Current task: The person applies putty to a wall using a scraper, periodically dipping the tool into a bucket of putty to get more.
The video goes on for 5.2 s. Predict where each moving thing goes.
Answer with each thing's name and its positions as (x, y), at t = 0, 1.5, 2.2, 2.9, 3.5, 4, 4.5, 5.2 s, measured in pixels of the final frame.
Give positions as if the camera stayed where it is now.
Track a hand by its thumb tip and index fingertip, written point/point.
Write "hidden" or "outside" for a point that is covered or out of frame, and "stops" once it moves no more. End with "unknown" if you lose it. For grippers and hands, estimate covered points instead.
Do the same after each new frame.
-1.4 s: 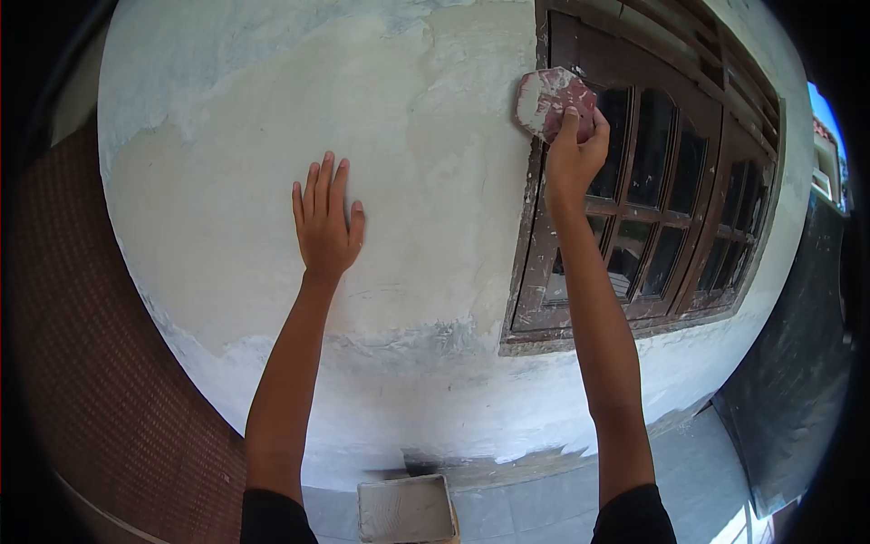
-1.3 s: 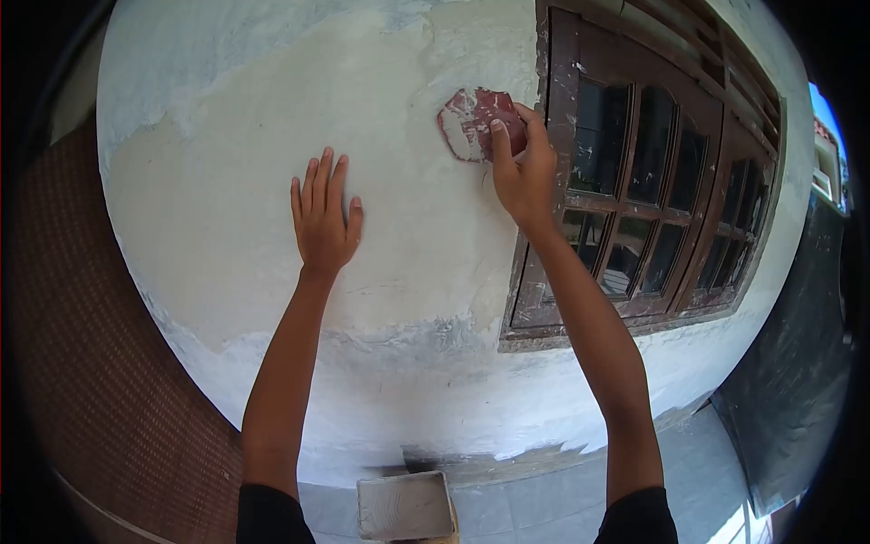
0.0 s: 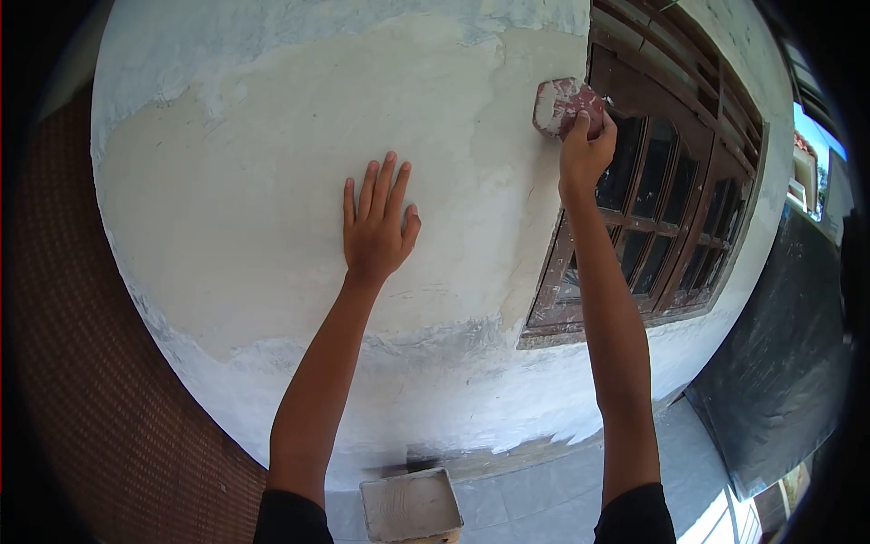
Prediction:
red putty-stained scraper: (568, 109) (542, 127) (521, 255) (428, 474) (408, 525) (378, 527) (377, 534) (386, 532)
left hand: (405, 207)/(406, 166) (411, 209)/(411, 165) (405, 275)/(399, 231) (364, 485)/(351, 469) outside/(360, 537) outside/(364, 534) unknown
right hand: (575, 111)/(587, 106) (561, 132)/(572, 123) (534, 254)/(538, 242) (436, 474)/(434, 468) (415, 524)/(412, 518) (386, 527)/(380, 524) (383, 531)/(378, 529) (392, 526)/(385, 524)

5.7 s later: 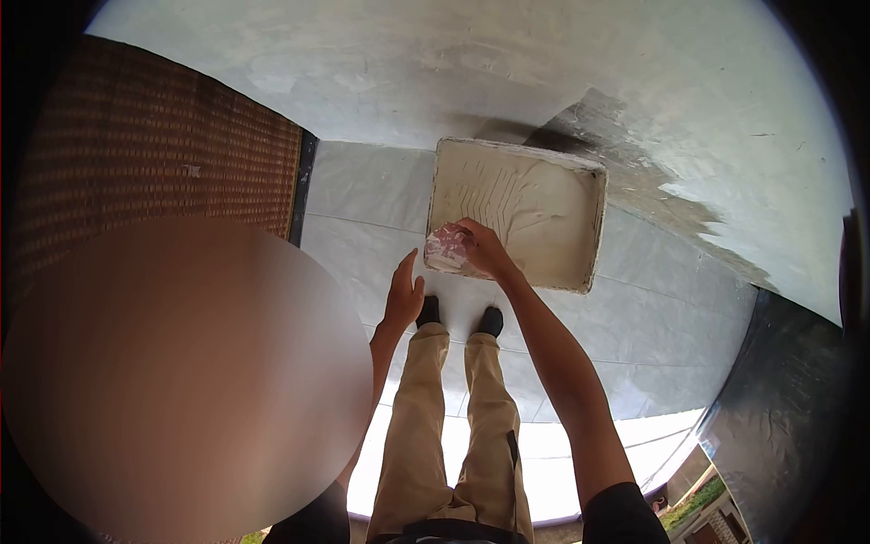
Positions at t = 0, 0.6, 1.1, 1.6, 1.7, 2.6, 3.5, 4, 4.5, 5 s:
red putty-stained scraper: (449, 249) (495, 212) hidden hidden hidden hidden hidden hidden hidden hidden
left hand: (419, 280)/(415, 249) (409, 236)/(404, 198) unknown
right hand: (459, 238)/(452, 229) (508, 212)/(497, 194) unknown

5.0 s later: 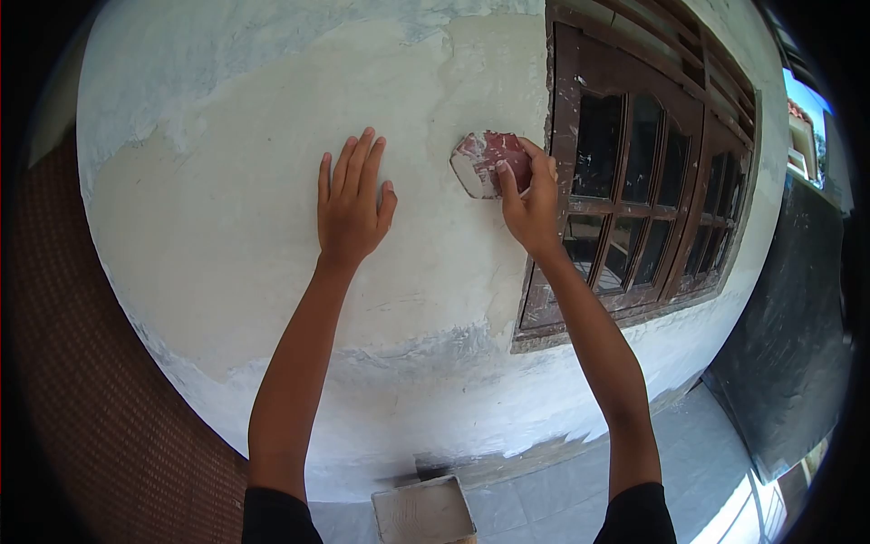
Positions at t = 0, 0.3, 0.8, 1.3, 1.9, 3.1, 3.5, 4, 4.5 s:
red putty-stained scraper: (491, 165) (540, 146) (518, 152) (547, 140) (569, 134) (547, 121) (525, 125) (525, 143) (532, 169)
right hand: (512, 160)/(532, 136) (547, 151)/(565, 134) (533, 158)/(550, 137) (553, 142)/(569, 130) (570, 136)/(586, 128) (555, 126)/(572, 112) (540, 124)/(561, 109) (537, 145)/(554, 130) (546, 170)/(560, 154)

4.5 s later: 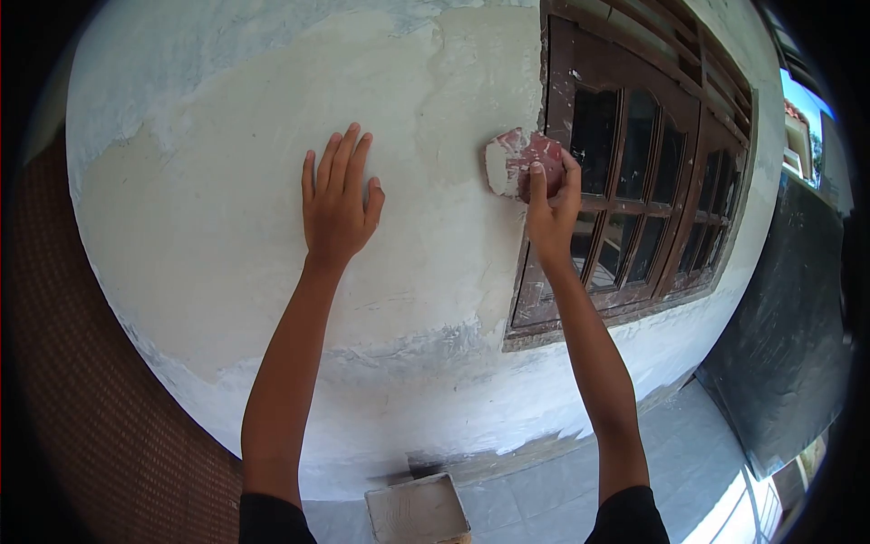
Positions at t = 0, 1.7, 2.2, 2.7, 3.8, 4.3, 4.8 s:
red putty-stained scraper: (525, 165) (579, 149) (521, 156) (546, 156) (546, 160) (556, 149) (555, 151)
right hand: (539, 166)/(553, 149) (579, 151)/(598, 144) (535, 158)/(551, 142) (553, 160)/(568, 146) (555, 166)/(574, 153) (564, 154)/(582, 137) (565, 155)/(579, 133)

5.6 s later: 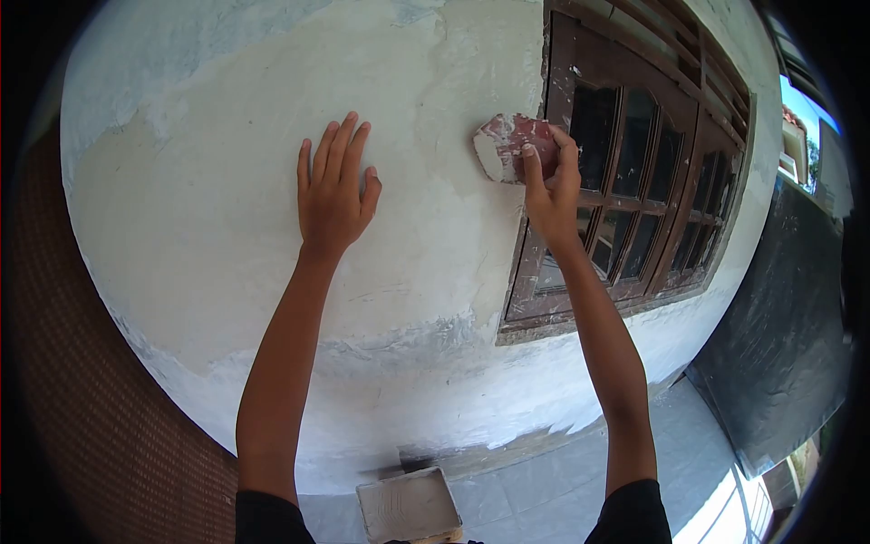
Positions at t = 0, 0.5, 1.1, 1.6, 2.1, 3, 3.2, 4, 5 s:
red putty-stained scraper: (515, 148) (547, 127) (557, 123) (559, 118) (558, 114) (562, 126) (476, 168) (560, 135) (478, 154)
right hand: (530, 148)/(546, 126) (555, 132)/(573, 117) (565, 127)/(582, 116) (560, 120)/(576, 111) (562, 116)/(576, 107) (555, 129)/(575, 118) (495, 167)/(510, 142) (557, 140)/(573, 128) (499, 153)/(518, 131)

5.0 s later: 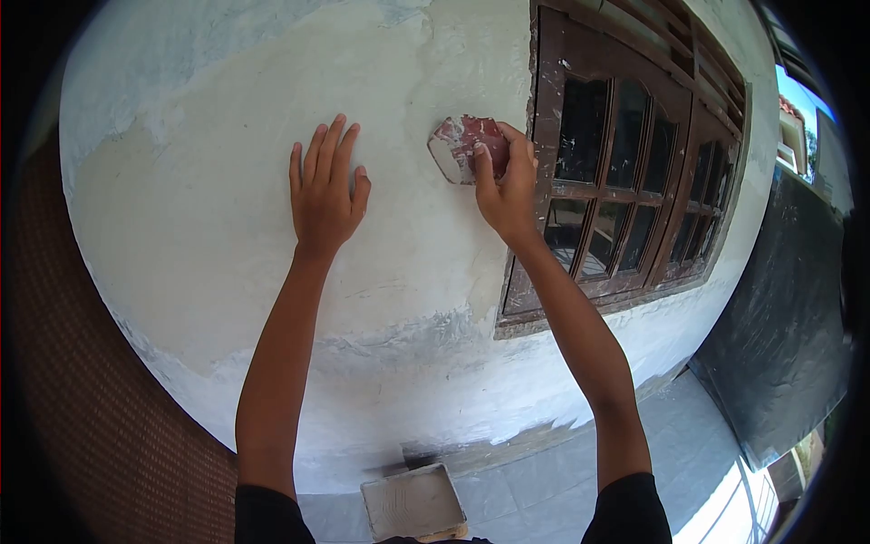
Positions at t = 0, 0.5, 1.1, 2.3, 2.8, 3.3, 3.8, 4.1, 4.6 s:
red putty-stained scraper: (468, 150) (491, 181) (495, 175) (543, 194) (539, 226) (464, 390) (412, 497) (406, 513) (393, 525)
right hand: (489, 148)/(507, 125) (505, 178)/(518, 154) (511, 178)/(528, 158) (550, 195)/(557, 182) (554, 227)/(560, 216) (475, 387)/(478, 377) (418, 492)/(417, 487) (412, 510)/(410, 504) (400, 521)/(393, 518)

